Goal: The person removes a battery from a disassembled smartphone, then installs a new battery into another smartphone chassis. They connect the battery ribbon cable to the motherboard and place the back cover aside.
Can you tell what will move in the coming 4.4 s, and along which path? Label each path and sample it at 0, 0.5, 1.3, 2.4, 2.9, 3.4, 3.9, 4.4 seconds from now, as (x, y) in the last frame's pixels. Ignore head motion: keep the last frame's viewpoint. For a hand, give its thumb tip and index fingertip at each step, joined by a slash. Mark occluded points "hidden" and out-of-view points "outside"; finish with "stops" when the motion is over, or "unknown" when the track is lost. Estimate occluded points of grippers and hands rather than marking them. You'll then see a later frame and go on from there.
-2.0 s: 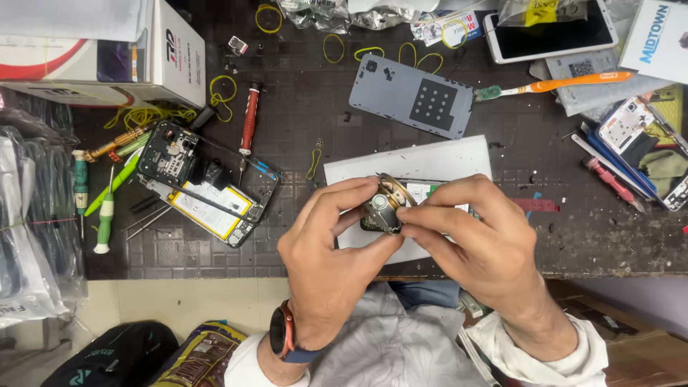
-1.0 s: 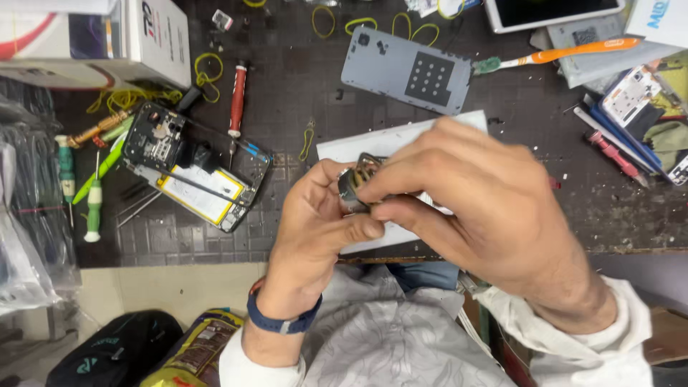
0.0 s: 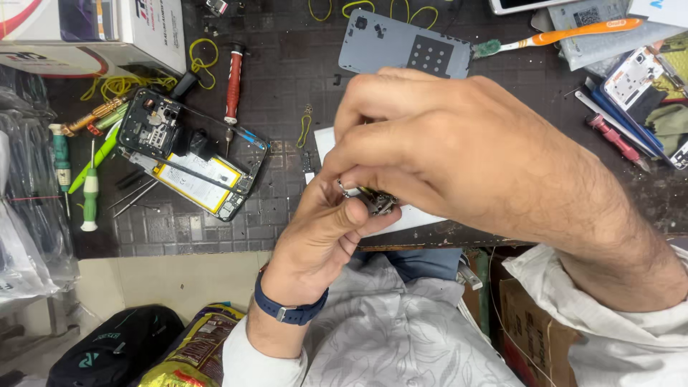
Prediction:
round metal speaker magnet: (371, 197) (357, 187) (365, 164) (336, 85) (288, 57) stops
tiny silver phone speaker: hidden hidden (405, 159) (395, 86) (364, 70) (338, 71) (319, 76) (300, 80)
left hand: (358, 204)/(377, 150) (398, 202)/(351, 162) (366, 184)/(317, 123) (340, 110)/(308, 55) (301, 75)/(266, 29) (341, 88)/(316, 38) (325, 89)/(321, 68) (298, 78)/(301, 63)
right hand: (355, 186)/(337, 174) (364, 198)/(372, 165) (407, 168)/(404, 141) (398, 85)/(390, 71) (376, 65)/(366, 52) (354, 67)/(346, 57) (336, 91)/(326, 70) (306, 81)/(301, 63)

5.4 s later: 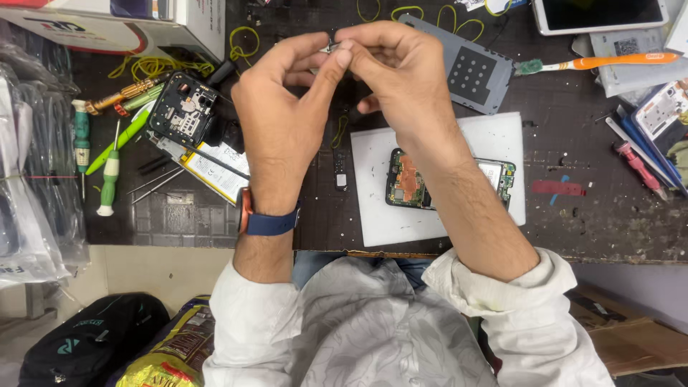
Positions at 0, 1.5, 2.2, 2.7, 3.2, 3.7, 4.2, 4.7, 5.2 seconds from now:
tiny silver phone speaker: (332, 46) (409, 111) (528, 210) (507, 207) (504, 207) (505, 209) (503, 207) (505, 208) (510, 208)
left hand: (339, 57)/(322, 39) (384, 108)/(381, 94) (472, 203)/(478, 186) stops
right hand: (347, 48)/(341, 41) (411, 123)/(425, 104) (529, 214)/(537, 205) (516, 211)/(518, 203) (515, 207)/(515, 201) (517, 206)/(514, 202) (512, 208)/(514, 199) (511, 203)/(530, 194) (517, 224)/(517, 208)

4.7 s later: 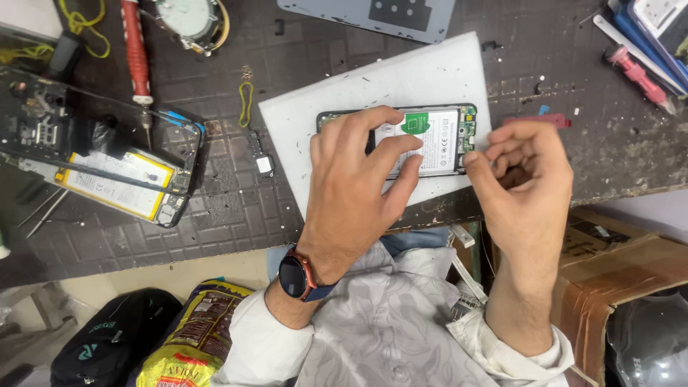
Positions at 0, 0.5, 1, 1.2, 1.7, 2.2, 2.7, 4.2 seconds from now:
small black module with silver square: (262, 160) (262, 160) (262, 160) (262, 160) (262, 160) (262, 160) (262, 160) (410, 194)
left hand: (414, 164)/(412, 145) (413, 165)/(412, 146) (411, 166)/(408, 150) (409, 169)/(410, 158) (412, 180)/(413, 174) (386, 241)/(374, 244) (268, 171)/(236, 161) (403, 227)/(406, 233)
right hand: (470, 154)/(491, 139) (479, 179)/(474, 160) (612, 142)/(587, 146) (671, 106)/(657, 112) (679, 83)/(668, 85) (601, 136)/(597, 139) (589, 139)/(584, 138) (405, 254)/(436, 161)

